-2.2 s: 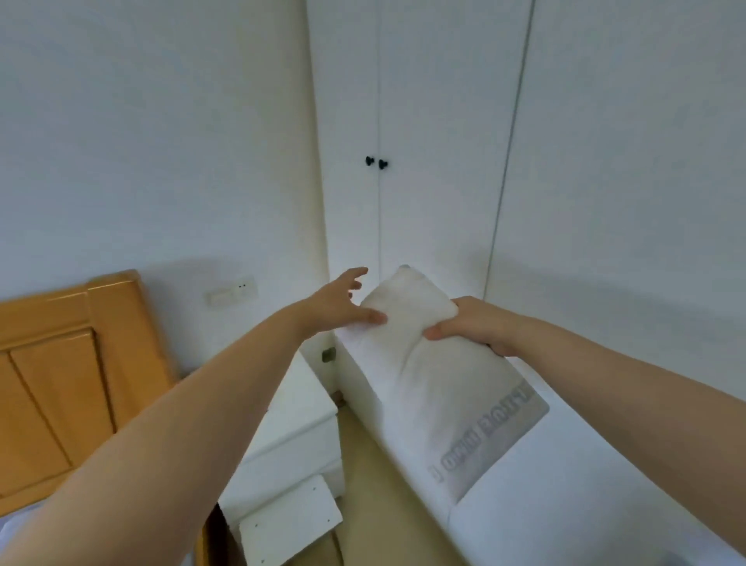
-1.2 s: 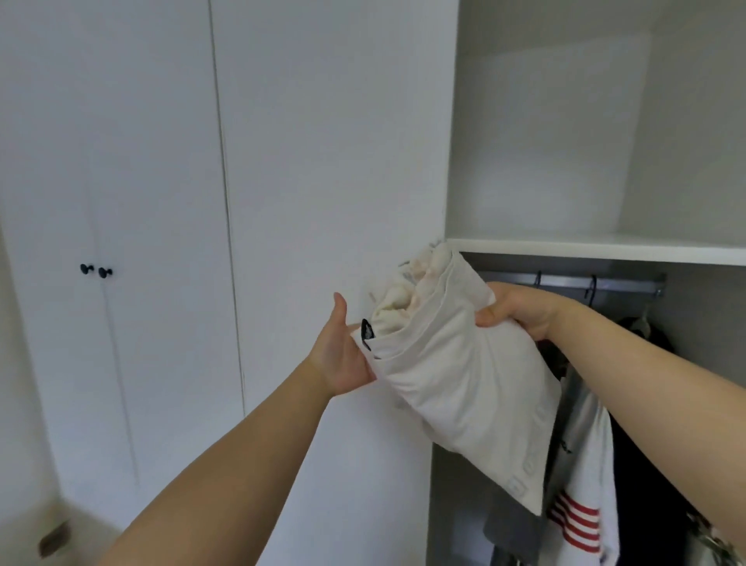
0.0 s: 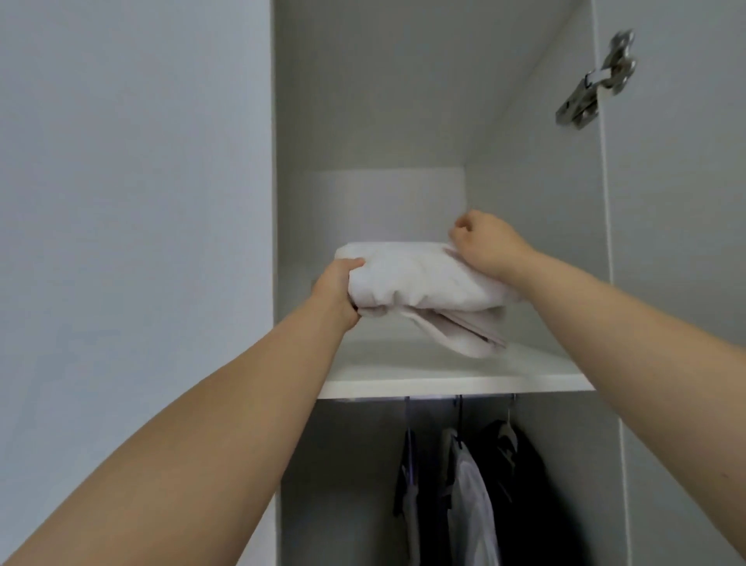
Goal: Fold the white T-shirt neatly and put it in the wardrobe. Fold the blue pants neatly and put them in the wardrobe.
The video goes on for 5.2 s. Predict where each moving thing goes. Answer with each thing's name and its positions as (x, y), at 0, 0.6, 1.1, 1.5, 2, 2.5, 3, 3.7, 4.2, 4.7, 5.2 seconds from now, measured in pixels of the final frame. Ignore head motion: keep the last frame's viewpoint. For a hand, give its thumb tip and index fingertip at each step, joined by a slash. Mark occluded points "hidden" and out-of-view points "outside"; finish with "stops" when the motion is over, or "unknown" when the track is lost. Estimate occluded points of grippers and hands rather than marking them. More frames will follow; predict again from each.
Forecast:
folded white T-shirt: (425, 289) (415, 350) (428, 328) (424, 317) (424, 316) (424, 314) (438, 318) (438, 318) hidden hidden hidden
left hand: (366, 273)/(371, 271) (400, 366)/(401, 336) (413, 339)/(413, 319) (413, 331)/(405, 317) (397, 331)/(399, 318) (411, 337)/(405, 323) (351, 309)/(362, 281) (254, 310)/(262, 241) outside unknown
right hand: (455, 230)/(458, 232) (424, 366)/(425, 338) (448, 349)/(441, 338) (452, 328)/(444, 319) (454, 318)/(453, 318) (426, 334)/(431, 320) (398, 301)/(399, 284) (336, 302)/(338, 250) outside unknown

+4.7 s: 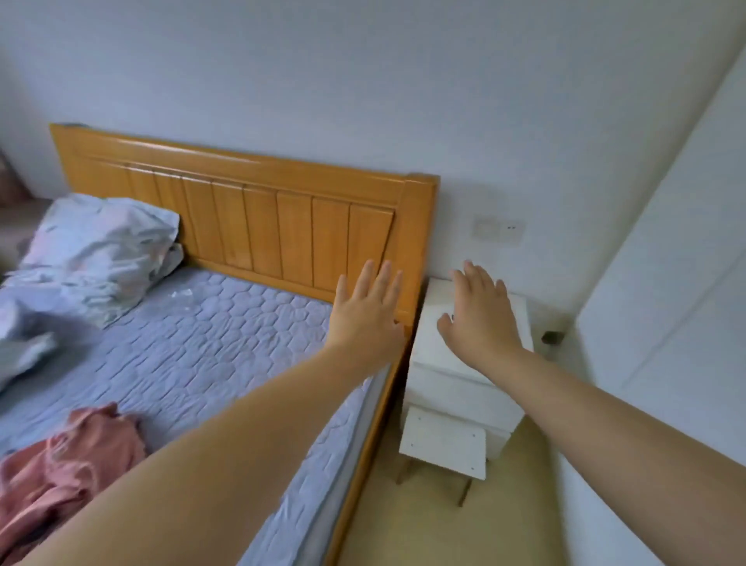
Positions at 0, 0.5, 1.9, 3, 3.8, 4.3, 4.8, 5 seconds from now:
blue pants: hidden outside outside outside outside (202, 534) (206, 560) outside
left hand: (405, 315)/(401, 263) (168, 429)/(156, 389) outside outside/(136, 564) outside outside (185, 527)/(200, 508) (174, 548)/(188, 510)
right hand: (444, 308)/(454, 267) (213, 412)/(221, 378) outside outside/(238, 556) outside unknown

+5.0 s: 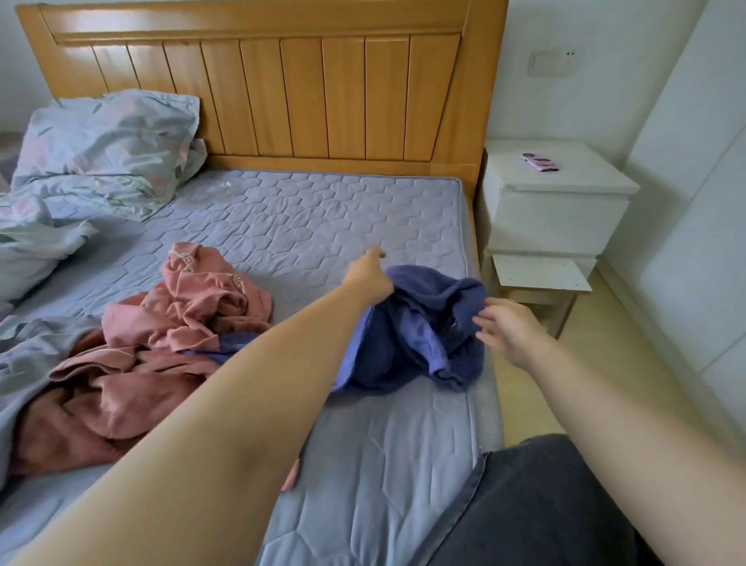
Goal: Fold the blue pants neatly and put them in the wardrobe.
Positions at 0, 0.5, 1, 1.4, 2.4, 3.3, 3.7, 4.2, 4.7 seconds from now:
blue pants: (408, 329) (376, 355) (379, 352) (616, 325) outside outside (400, 279) (389, 315) (405, 329)
left hand: (386, 285)/(382, 258) (416, 411)/(420, 373) (430, 358)/(429, 366) (637, 277)/(640, 292) outside unknown
right hand: (478, 315)/(477, 305) (461, 393)/(453, 363) (485, 359)/(481, 358) (742, 289)/(721, 290) outside unknown

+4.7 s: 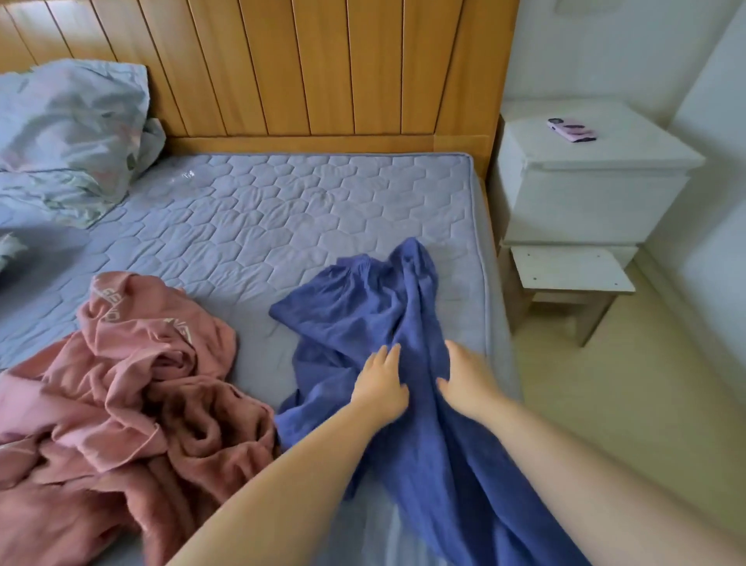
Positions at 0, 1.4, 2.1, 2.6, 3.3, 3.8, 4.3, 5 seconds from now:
blue pants: (408, 373) (408, 373) (397, 405) (390, 431) (377, 417) (362, 433) (317, 499) (351, 465)
left hand: (403, 385)/(394, 344) (314, 418)/(293, 397) (317, 516)/(330, 498) outside (242, 481)/(251, 473) (225, 510)/(248, 501) outside (316, 550)/outside
right hand: (433, 383)/(442, 353) (422, 482)/(420, 446) (397, 509)/(384, 514) outside (347, 535)/(341, 547) (351, 488)/(331, 499) (309, 558)/(285, 563) (433, 546)/(428, 521)

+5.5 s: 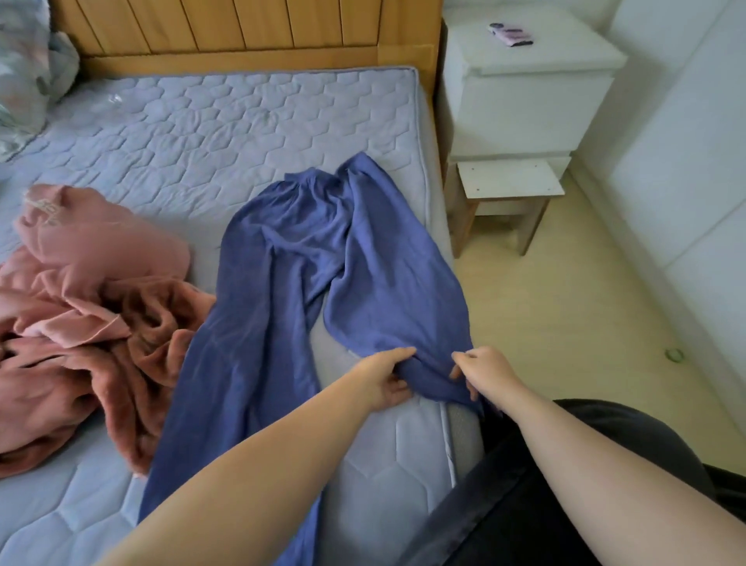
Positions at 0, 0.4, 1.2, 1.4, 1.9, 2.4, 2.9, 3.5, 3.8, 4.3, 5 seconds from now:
blue pants: (321, 298) (333, 282) (339, 278) (340, 275) (351, 295) (277, 358) (263, 363) (247, 390) (258, 393) (253, 369) (249, 315)
left hand: (418, 354)/(415, 357) (425, 371)/(437, 357) (466, 295)/(470, 298) (441, 269)/(452, 271) (386, 253)/(378, 257) (222, 349)/(212, 342) (221, 446)/(197, 449) (162, 558)/(158, 560) (169, 565)/(141, 543) (183, 465)/(188, 478) (179, 343)/(179, 347)
right hand: (456, 355)/(455, 377) (466, 334)/(469, 318) (470, 324)/(481, 327) (477, 352)/(482, 349) (396, 361)/(414, 356) (251, 452)/(257, 446) (310, 456)/(302, 439) outside outside (205, 538)/(215, 517) (230, 360)/(242, 344)

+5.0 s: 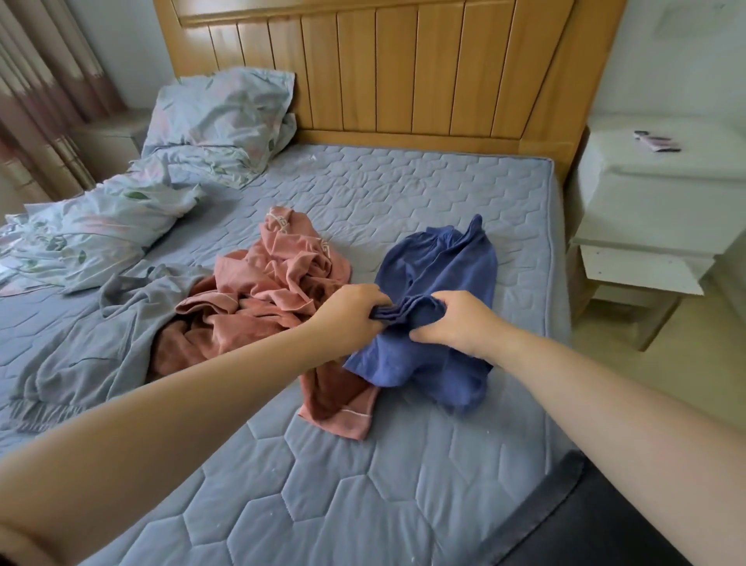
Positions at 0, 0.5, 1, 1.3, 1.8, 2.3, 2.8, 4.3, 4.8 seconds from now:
blue pants: (429, 309) (490, 166) outside outside outside (460, 89) (446, 262) (457, 283) (457, 283)
left hand: (383, 315)/(380, 319) (486, 10)/(485, 22) outside outside outside (440, 56)/(452, 60) (422, 347)/(431, 349) (434, 346)/(426, 323) (410, 356)/(431, 335)
right hand: (413, 335)/(421, 327) (620, 37)/(598, 49) outside outside outside (538, 52)/(529, 54) (507, 344)/(486, 337) (492, 369)/(497, 342) (514, 395)/(492, 368)

